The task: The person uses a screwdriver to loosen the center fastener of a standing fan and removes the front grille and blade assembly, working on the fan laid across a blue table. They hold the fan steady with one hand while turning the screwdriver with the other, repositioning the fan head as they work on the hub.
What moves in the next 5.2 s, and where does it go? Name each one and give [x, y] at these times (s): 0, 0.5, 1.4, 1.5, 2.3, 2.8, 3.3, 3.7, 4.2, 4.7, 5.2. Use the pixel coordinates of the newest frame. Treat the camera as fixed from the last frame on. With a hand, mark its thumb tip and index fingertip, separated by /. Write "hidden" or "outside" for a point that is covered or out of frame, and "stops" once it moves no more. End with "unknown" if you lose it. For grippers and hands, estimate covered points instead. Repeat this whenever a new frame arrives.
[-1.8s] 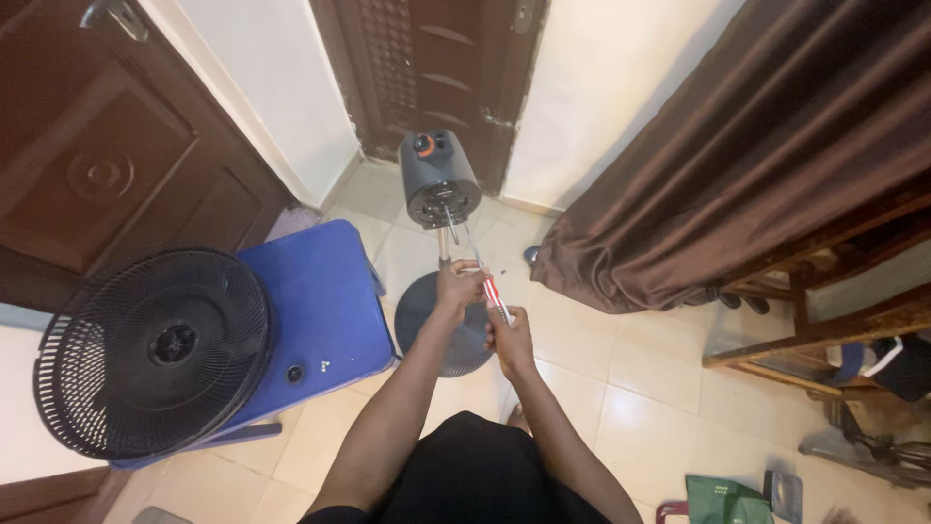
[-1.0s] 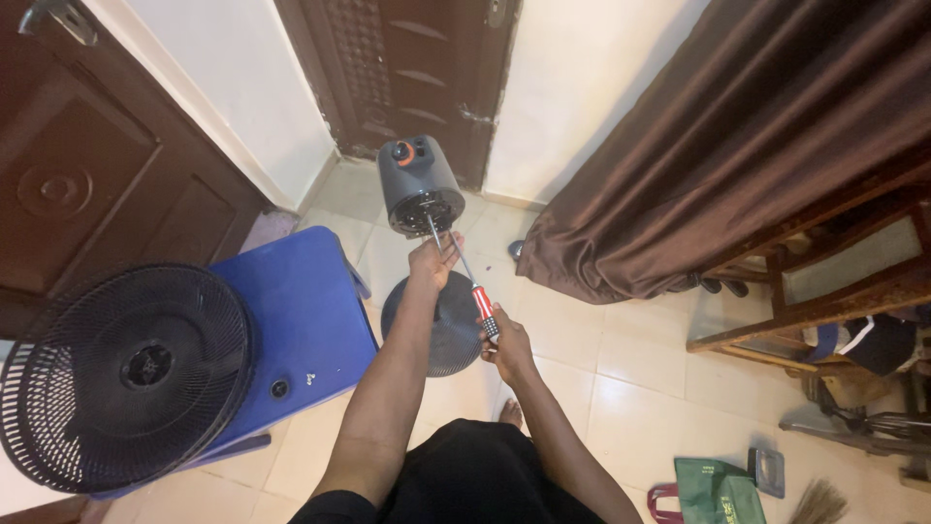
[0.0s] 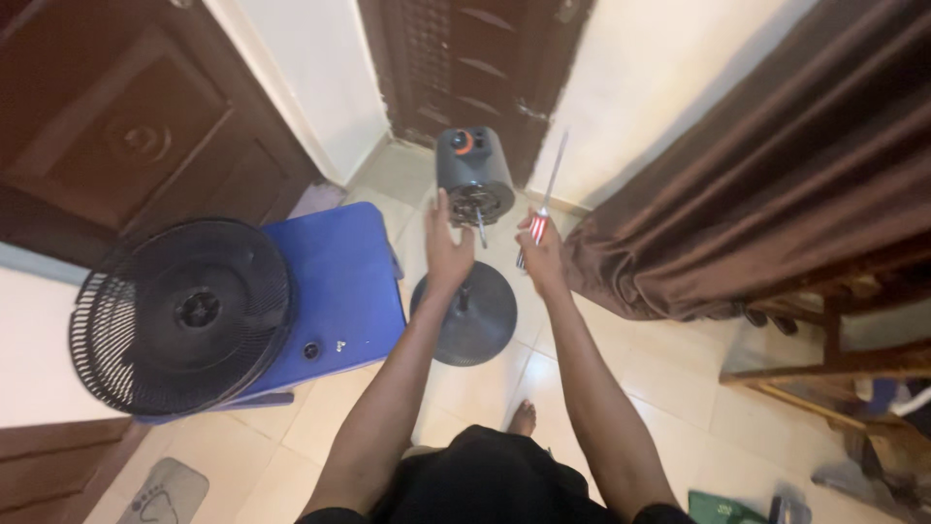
screwdriver with red and white flag-pattern handle: [540, 223] [531, 220] [514, 277] [517, 256] [529, 231] [526, 232] [513, 248] [522, 244] [516, 237] [517, 229] [514, 241]
standing fan with grey motor head: [474, 176] [472, 183] [456, 189] stops
left hand: [468, 228]/[436, 187] [464, 244]/[437, 196] [411, 296]/[395, 272] [414, 275]/[403, 245] [430, 247]/[417, 204] [424, 250]/[410, 204] [455, 255]/[397, 207] [458, 257]/[407, 207] [453, 254]/[410, 210] [444, 247]/[405, 212] [431, 258]/[391, 225]
right hand: [519, 227]/[519, 218] [512, 222]/[513, 204] [490, 270]/[496, 254] [496, 249]/[503, 231] [509, 226]/[512, 208] [506, 227]/[508, 214] [491, 246]/[491, 231] [502, 240]/[503, 229] [495, 241]/[499, 232] [498, 231]/[501, 220] [497, 243]/[500, 230]

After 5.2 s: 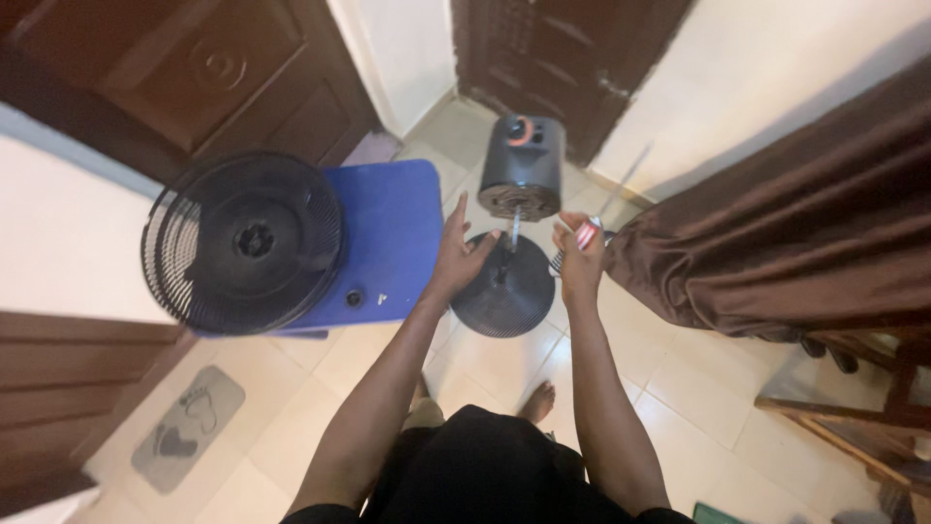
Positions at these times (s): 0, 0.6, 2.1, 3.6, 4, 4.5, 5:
screwdriver with red and white flag-pattern handle: [586, 231] [430, 321] [475, 331] [545, 346] [552, 314] [548, 313] [558, 297]
standing fan with grey motor head: [522, 166] [522, 166] [522, 166] [522, 166] [522, 166] [536, 161] [540, 155]
left hand: [497, 235]/[461, 194] [361, 318]/[356, 308] [435, 250]/[437, 241] [524, 257]/[521, 244] [524, 235]/[495, 211] [576, 195]/[510, 122] [574, 182]/[503, 125]
right hand: [567, 230]/[573, 217] [414, 321]/[416, 322] [468, 339]/[473, 327] [540, 352]/[550, 353] [546, 318]/[557, 324] [543, 315]/[554, 321] [553, 300]/[564, 306]

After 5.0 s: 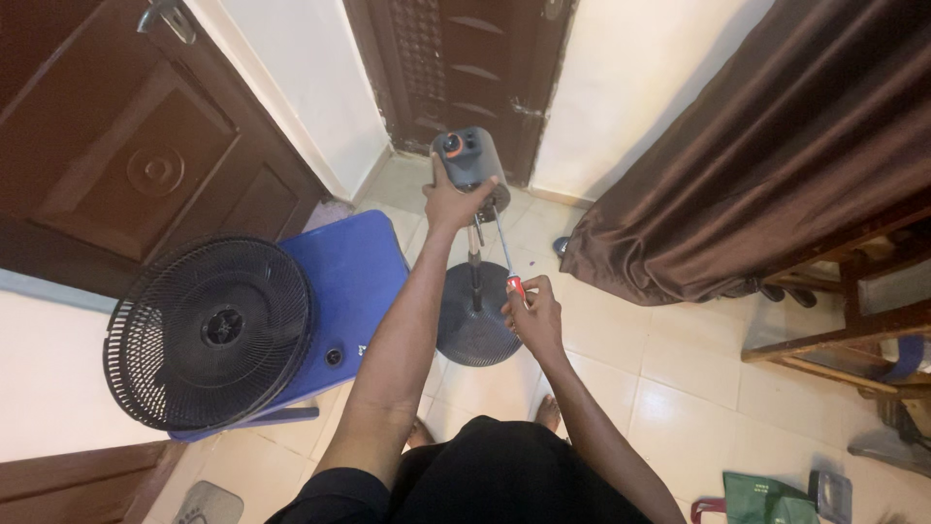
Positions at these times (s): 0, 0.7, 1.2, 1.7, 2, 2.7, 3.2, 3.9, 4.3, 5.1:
screwdriver with red and white flag-pattern handle: [514, 284] [510, 279] [508, 275] [509, 274] [508, 275] [507, 275] [503, 276] [503, 268] [519, 261] [520, 269]
left hand: [498, 181]/[427, 150] [500, 180]/[429, 150] [500, 180]/[431, 150] [500, 180]/[431, 149] [500, 180]/[431, 149] [500, 181]/[429, 150] [498, 179]/[427, 149] [469, 174]/[424, 170] [508, 260]/[525, 257] [519, 252]/[511, 246]
right hand: [509, 287]/[522, 291] [504, 279]/[517, 284] [505, 274]/[516, 281] [504, 276]/[515, 281] [504, 277]/[515, 282] [502, 275]/[513, 283] [511, 274]/[504, 277] [503, 273]/[499, 278] [531, 260]/[514, 266] [521, 283]/[532, 279]

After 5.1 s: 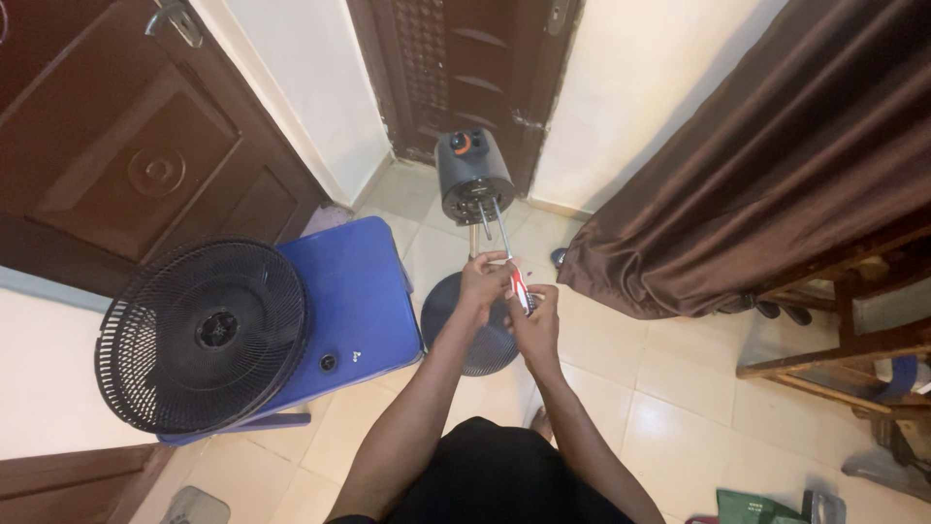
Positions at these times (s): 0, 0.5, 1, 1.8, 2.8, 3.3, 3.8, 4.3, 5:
screwdriver with red and white flag-pattern handle: [516, 279] [510, 273] [509, 275] [509, 277] [511, 276] [513, 279] [519, 285] [501, 339] [398, 341]
left hand: [515, 262]/[508, 256] [508, 262]/[509, 255] [512, 263]/[505, 251] [506, 260]/[492, 243] [513, 256]/[507, 248] [495, 211]/[503, 208] [494, 199]/[506, 195] [475, 337]/[483, 331] [362, 329]/[373, 327]
right hand: [516, 293]/[528, 289] [520, 289]/[510, 290] [520, 291]/[511, 291] [517, 290]/[515, 288] [520, 290]/[512, 291] [532, 291]/[513, 291] [540, 298]/[524, 297] [496, 343]/[500, 347] [367, 338]/[366, 330]

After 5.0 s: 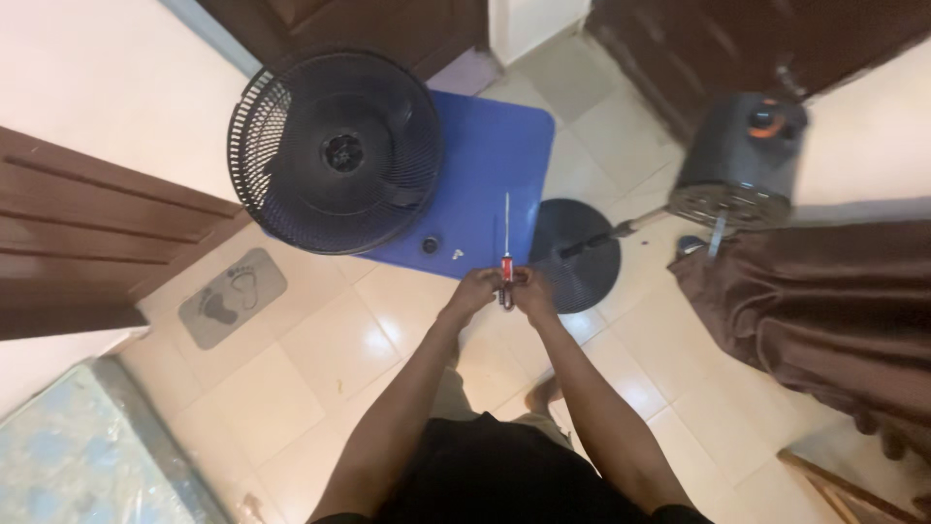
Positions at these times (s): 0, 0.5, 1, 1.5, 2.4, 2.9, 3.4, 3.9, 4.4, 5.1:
screwdriver with red and white flag-pattern handle: [506, 266] [505, 250] stops
black round rear fan grille: [336, 151] [336, 151] [336, 151] [335, 145] [344, 137] [559, 254] [688, 271] [769, 255] [735, 248] [676, 274]
left hand: [507, 274]/[516, 275] [510, 233]/[520, 230] [406, 242]/[402, 224] [275, 232]/[262, 223] [292, 272]/[259, 255] [383, 252]/[381, 202] [557, 229]/[577, 173] [731, 209]/[804, 169] [677, 195]/[714, 130] [593, 244]/[531, 182]
right hand: [502, 280]/[504, 267] [495, 237]/[503, 230] [459, 185]/[478, 176] [389, 175]/[406, 160] [453, 238]/[481, 202] [790, 358]/[808, 322] [860, 408]/[871, 393] [915, 369]/outside [857, 335]/[871, 335] [702, 324]/[713, 310]

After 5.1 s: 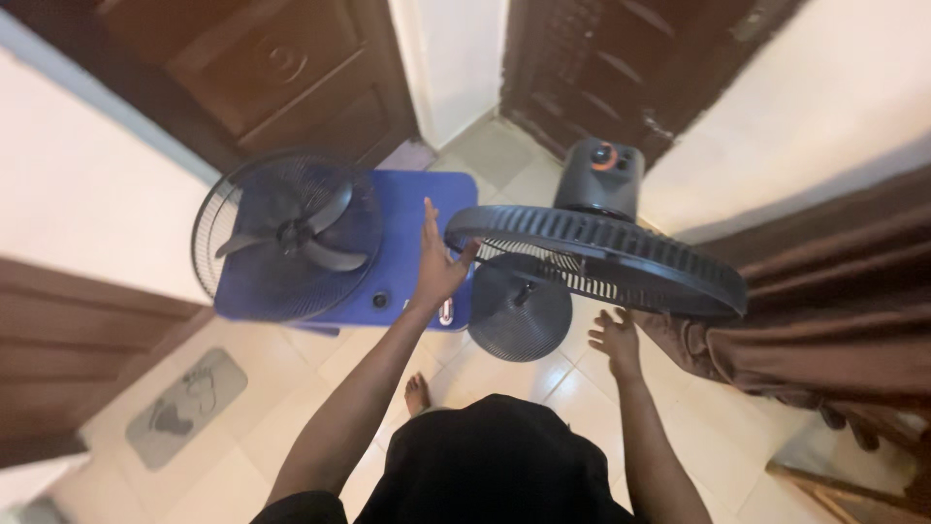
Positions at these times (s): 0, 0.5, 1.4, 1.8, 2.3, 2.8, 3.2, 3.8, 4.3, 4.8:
screwdriver with red and white flag-pattern handle: [447, 306] [447, 306] [450, 290] [451, 308] [465, 358] [525, 373] [553, 378] [562, 383] [567, 373] [574, 367]
small silver screw: hidden hidden hidden [374, 284] [400, 282] [478, 297] [535, 296] [558, 301] [568, 293] hidden
left hand: [479, 242]/[421, 201] [438, 327]/[417, 312] [396, 277]/[389, 275] [381, 278]/[383, 276] [395, 284]/[398, 277] [467, 295]/[475, 284] [525, 295]/[529, 292] [551, 297]/[557, 291] [564, 296]/[556, 277] [581, 344]/[579, 323]
right hand: [600, 306]/[609, 295] [490, 318]/[491, 311] [417, 271]/[437, 254] [421, 280]/[426, 267] [437, 334]/[442, 325] [517, 371]/[524, 356] [564, 391]/[568, 379] [580, 401]/[570, 396] [582, 401]/[588, 389] [593, 391]/[595, 380]

